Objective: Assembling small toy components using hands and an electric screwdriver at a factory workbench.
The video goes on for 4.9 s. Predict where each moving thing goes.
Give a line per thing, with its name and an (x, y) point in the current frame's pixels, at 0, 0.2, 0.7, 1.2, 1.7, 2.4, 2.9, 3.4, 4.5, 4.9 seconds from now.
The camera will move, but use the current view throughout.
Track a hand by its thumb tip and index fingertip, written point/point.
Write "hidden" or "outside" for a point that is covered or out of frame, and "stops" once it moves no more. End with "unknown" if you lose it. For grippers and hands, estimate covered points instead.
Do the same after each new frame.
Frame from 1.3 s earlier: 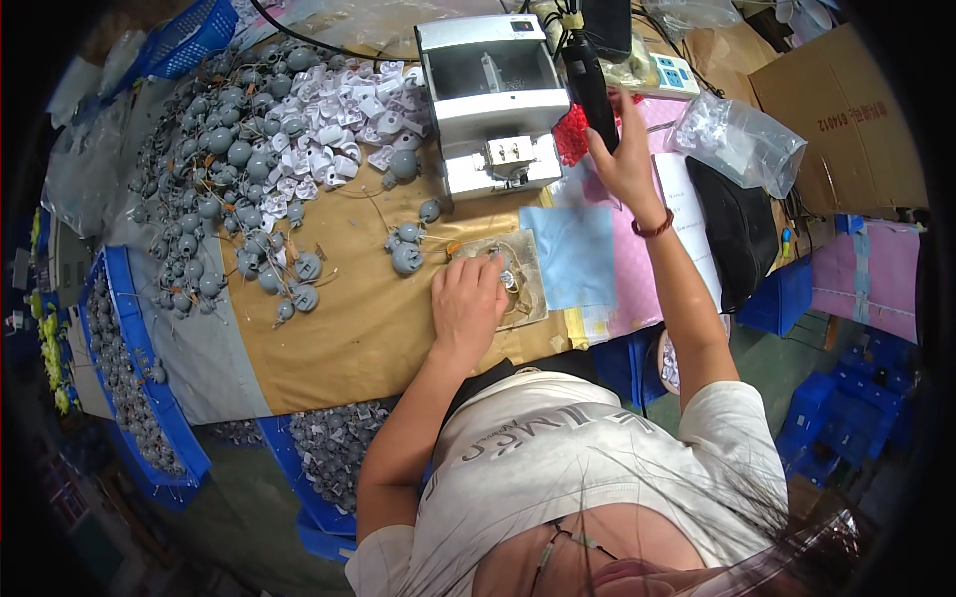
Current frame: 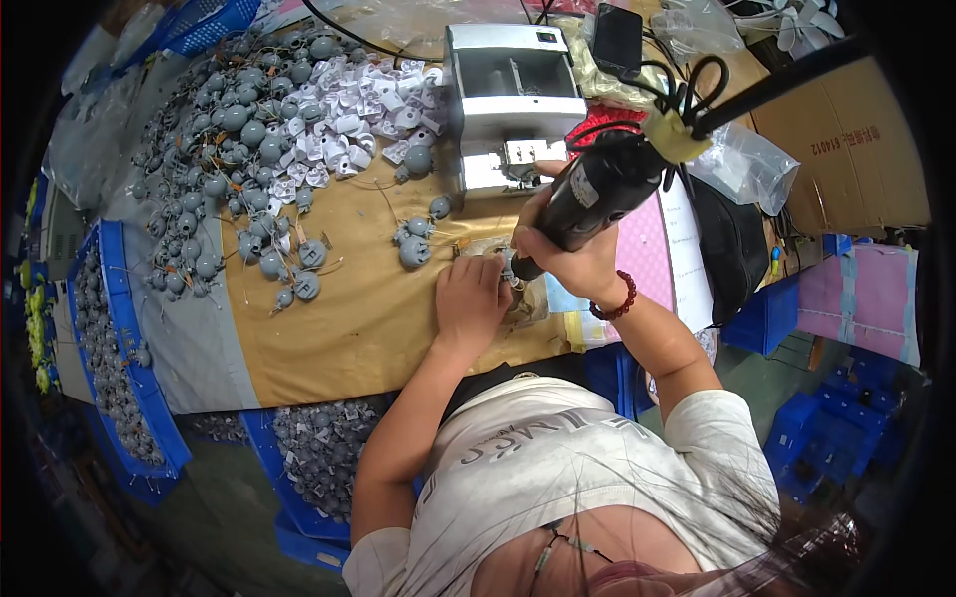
black electric screwdriver: (589, 196) (587, 206) (592, 287) (590, 237) (590, 148) stops
small white plastic housing: hidden hidden hidden hidden hidden hidden hidden hidden (514, 282) (495, 282)
tiny red plastic piece: hidden hidden hidden hidden hidden hidden hidden hidden (543, 252) (499, 281)
left hand: (499, 286)/(500, 261) (499, 286)/(500, 260) (501, 288)/(504, 262) (500, 287)/(498, 259) (500, 291)/(498, 265) (495, 296)/(494, 273) (367, 469)/(366, 454) (361, 165)/(355, 147) (499, 302)/(510, 284) (501, 299)/(495, 278)
right hand: (520, 236)/(534, 159) (518, 243)/(532, 170) (522, 291)/(537, 262) (521, 259)/(529, 231) (574, 229)/(570, 208) (507, 223)/(499, 227) (629, 152)/(631, 142) (620, 140)/(626, 138) (548, 261)/(551, 250) (511, 295)/(512, 284)

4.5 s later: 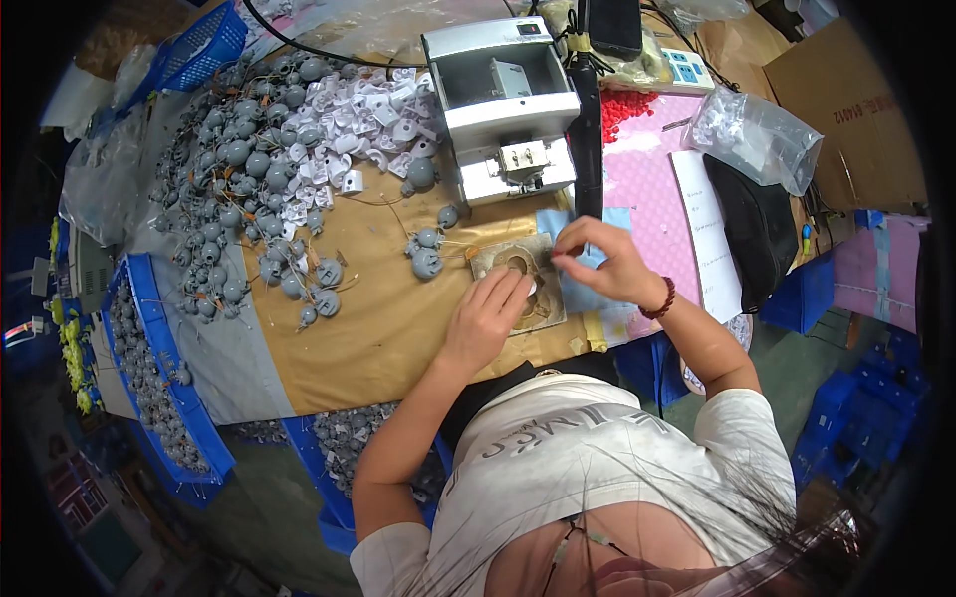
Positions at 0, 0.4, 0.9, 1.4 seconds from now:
gray round toy shell with wire: (421, 172) (421, 172) (422, 181) (444, 305)
tiny red plastic piece: (554, 255) (514, 286) (520, 287) hidden
left hand: (515, 307)/(525, 289) (518, 303)/(509, 284) (423, 196)/(410, 164) (476, 314)/(442, 280)
right hand: (560, 264)/(562, 253) (528, 298)/(527, 288) (527, 297)/(519, 275) (501, 297)/(482, 272)

